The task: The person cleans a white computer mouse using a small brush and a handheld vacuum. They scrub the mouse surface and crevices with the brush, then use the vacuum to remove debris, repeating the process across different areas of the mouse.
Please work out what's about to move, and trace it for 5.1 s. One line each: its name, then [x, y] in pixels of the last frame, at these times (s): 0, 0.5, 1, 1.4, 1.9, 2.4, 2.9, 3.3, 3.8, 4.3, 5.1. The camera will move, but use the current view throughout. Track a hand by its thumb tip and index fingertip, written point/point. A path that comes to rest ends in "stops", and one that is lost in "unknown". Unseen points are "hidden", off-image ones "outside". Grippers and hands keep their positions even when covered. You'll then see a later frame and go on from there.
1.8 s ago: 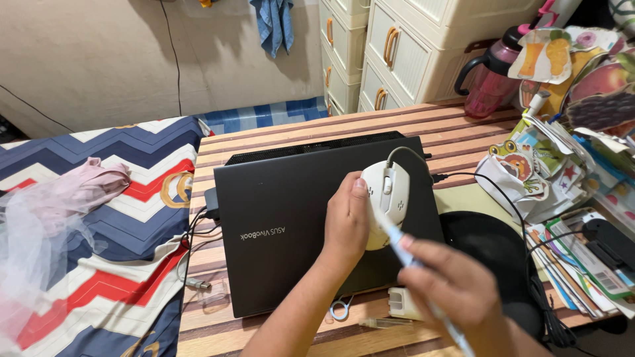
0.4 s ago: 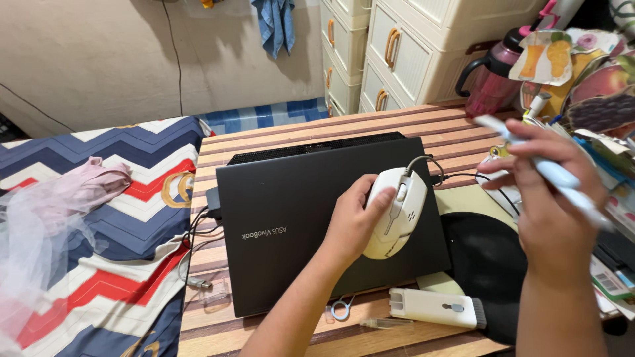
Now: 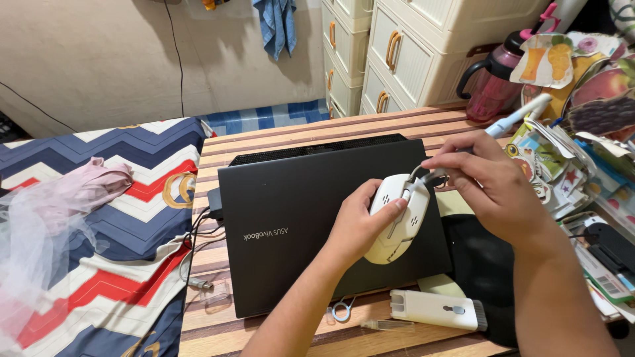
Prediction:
white wired computer mouse: [397, 218] [396, 223] [394, 219] [402, 218] [400, 218] [398, 215] [404, 206] [401, 205] [400, 206] [401, 205] [402, 194]
light blue cleaning pen: [486, 134] [450, 140] [465, 134] [458, 160] [459, 129] [467, 139] [474, 132] [475, 151] [477, 141] [481, 150] [519, 183]
left hand: [403, 203]/[396, 193] [404, 206]/[400, 196] [399, 203]/[388, 165] [411, 212]/[406, 166] [397, 197]/[398, 166] [411, 209]/[396, 167] [413, 229]/[396, 158] [414, 222]/[392, 164] [413, 219]/[394, 165] [414, 220]/[393, 163] [411, 220]/[395, 158]
right hand: [453, 177]/[430, 169] [429, 184]/[420, 184] [437, 168]/[423, 157] [429, 178]/[424, 160] [451, 155]/[467, 147] [435, 166]/[430, 161] [439, 163]/[440, 159] [430, 177]/[433, 170] [434, 165]/[436, 161] [433, 169]/[439, 161] [459, 196]/[463, 186]

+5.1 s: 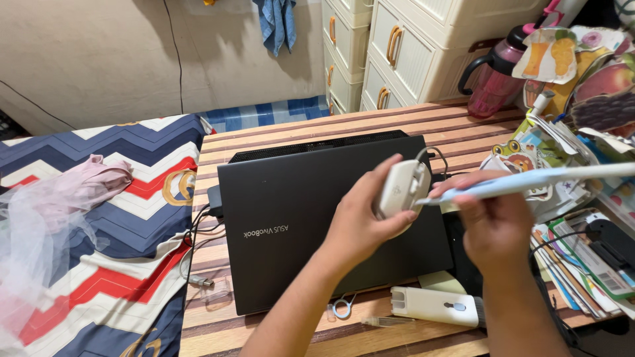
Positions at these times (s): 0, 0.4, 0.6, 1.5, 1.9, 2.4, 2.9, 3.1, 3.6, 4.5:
white wired computer mouse: [403, 192] [388, 197] [396, 201] [413, 216] [418, 217] [399, 205] stops
light blue cleaning pen: [521, 181] [511, 166] [524, 163] [455, 124] [445, 136] [371, 146] [366, 146] [362, 147] [361, 150] [362, 153]
white rectangular cleaning brush with grey pad: [439, 306] [439, 306] [439, 306] [439, 306] [439, 306] [440, 308] [554, 198] [496, 181] [493, 157] [470, 185]
left hand: [412, 218]/[395, 157] [393, 201]/[380, 154] [403, 201]/[392, 168] [419, 245]/[409, 191] [419, 249]/[413, 197] [410, 222]/[393, 181] [410, 220]/[391, 179] [412, 218]/[388, 178] [412, 213]/[389, 181] [414, 217]/[390, 183]
right hand: [461, 195]/[465, 185] [481, 184]/[471, 182] [495, 170]/[483, 165] [442, 151]/[447, 137] [426, 164]/[427, 148] [453, 326]/[443, 290] [526, 216]/[520, 182] [463, 195]/[473, 159] [459, 169]/[462, 145] [438, 198]/[453, 175]

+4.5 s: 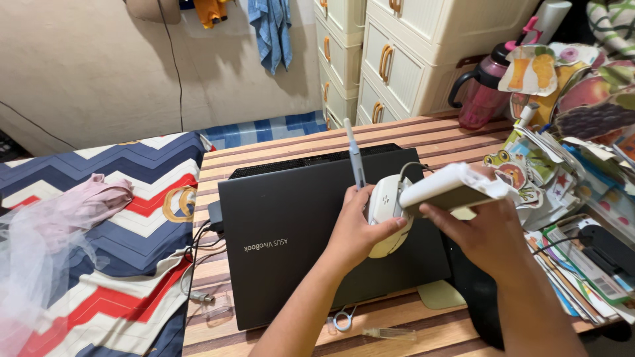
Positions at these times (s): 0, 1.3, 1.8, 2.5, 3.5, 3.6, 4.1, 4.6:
white wired computer mouse: [390, 215] [396, 219] [397, 221] [400, 224] [396, 216] [394, 206] [396, 213] [393, 211]
white rectangular cleaning brush with grey pad: [454, 190] [462, 168] [467, 170] [512, 185] [461, 181] [427, 223] [474, 171] [523, 141]
left hand: [406, 222]/[383, 191] [405, 226]/[391, 202] [408, 227]/[391, 199] [407, 227]/[396, 200] [384, 192]/[388, 192] [377, 187]/[383, 190] [383, 194]/[388, 191] [379, 190]/[384, 188]
right hand: [428, 204]/[441, 181] [431, 192]/[447, 166] [431, 194]/[448, 164] [475, 202]/[497, 164] [431, 198]/[435, 185] [406, 245]/[416, 219] [443, 183]/[458, 166] [486, 163]/[522, 135]

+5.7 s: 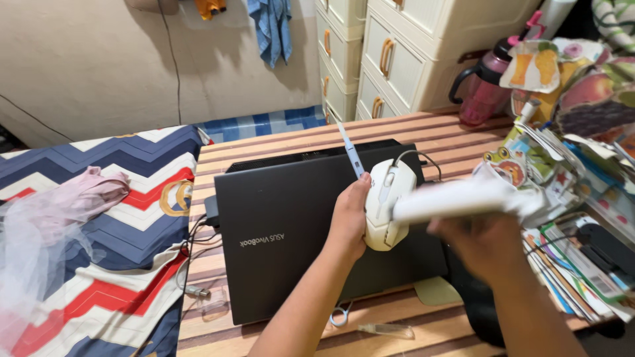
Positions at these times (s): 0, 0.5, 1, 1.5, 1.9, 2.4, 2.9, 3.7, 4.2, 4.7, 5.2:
white wired computer mouse: [389, 204] [396, 208] [392, 197] [387, 191] [406, 192] [408, 195] [408, 196] [401, 198] [398, 207] [394, 206] [395, 212]
light blue cleaning pen: [353, 159] [374, 165] [346, 164] [335, 165] [368, 158] [375, 166] [372, 167] [366, 163] [370, 165] [368, 160] [377, 164]
white rectangular cleaning brush with grey pad: [461, 202] [508, 200] [470, 235] [452, 258] [503, 200] [481, 214] [476, 195] [479, 227] [532, 168] [448, 276] [429, 314]
left hand: [364, 177]/[384, 183] [373, 178]/[395, 178] [362, 173]/[384, 174] [356, 173]/[379, 172] [379, 177]/[402, 174] [386, 183]/[412, 180] [388, 188]/[411, 180] [376, 190]/[397, 197] [371, 192]/[399, 200] [369, 192]/[385, 199] [377, 191]/[385, 209]
right hand: [430, 222]/[438, 208] [467, 207]/[480, 183] [430, 234]/[444, 213] [417, 256]/[438, 240] [462, 207]/[517, 183] [443, 216]/[459, 199] [438, 203]/[453, 188] [438, 229]/[459, 207] [482, 183]/[510, 169] [458, 299]/[437, 262] [471, 242]/[472, 235]

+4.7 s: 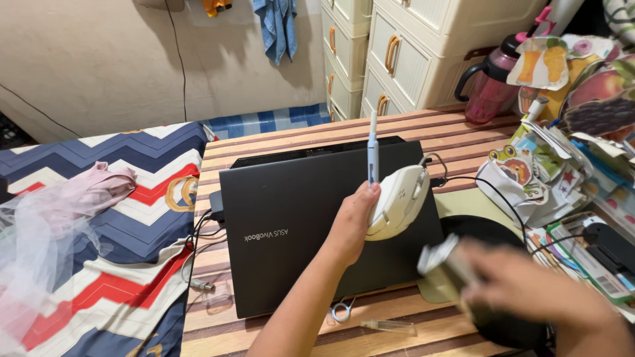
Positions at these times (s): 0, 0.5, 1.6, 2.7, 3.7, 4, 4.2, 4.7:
light blue cleaning pen: [373, 156] [382, 160] [440, 181] [417, 194] [415, 203] [469, 166] [422, 197] [454, 178]
white rectangular cleaning brush with grey pad: [451, 273] [432, 310] stops
left hand: [373, 188]/[390, 195] [381, 187]/[389, 205] [377, 185]/[388, 188] [373, 183]/[389, 180] [369, 181]/[386, 180] [373, 184]/[391, 181] [372, 180]/[393, 179] [402, 206]/[393, 166]
right hand: [461, 297]/[441, 260] [476, 240]/[477, 233] [450, 202]/[442, 181] [419, 204]/[424, 193] [422, 214]/[423, 197] [466, 167]/[464, 161] [428, 207]/[430, 193] [461, 179]/[446, 172]

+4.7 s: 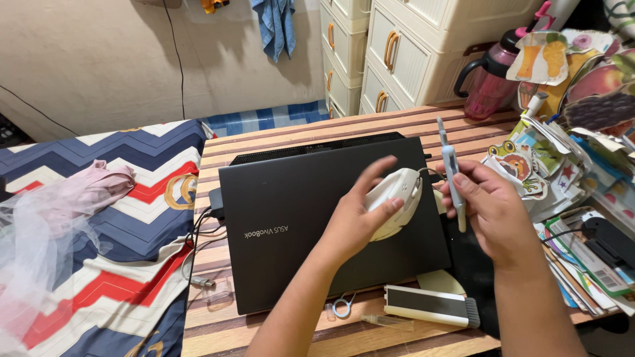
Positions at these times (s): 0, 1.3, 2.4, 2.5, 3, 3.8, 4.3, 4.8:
white wired computer mouse: [394, 203] [392, 213] [393, 218] [394, 218] [390, 227] [406, 225] [405, 225] [402, 219]
light blue cleaning pen: [452, 176] [406, 191] [398, 191] [398, 189] [407, 197] [426, 205] stops
small clear spray bottle: [387, 321] [387, 321] [450, 191] [448, 191] [448, 189] [447, 186] [443, 188] [443, 199]
left hand: [401, 204]/[391, 164] [412, 215]/[408, 196] [410, 211]/[402, 203] [409, 211]/[402, 201] [420, 220]/[404, 214] [436, 227]/[416, 221] [435, 229]/[413, 222] [431, 229]/[408, 221]
right hand: [459, 177]/[444, 170] [414, 200]/[419, 181] [464, 183]/[436, 192] [460, 184]/[436, 189] [441, 151]/[430, 180] [460, 164]/[442, 187] [452, 169]/[436, 193] [449, 171]/[439, 199]

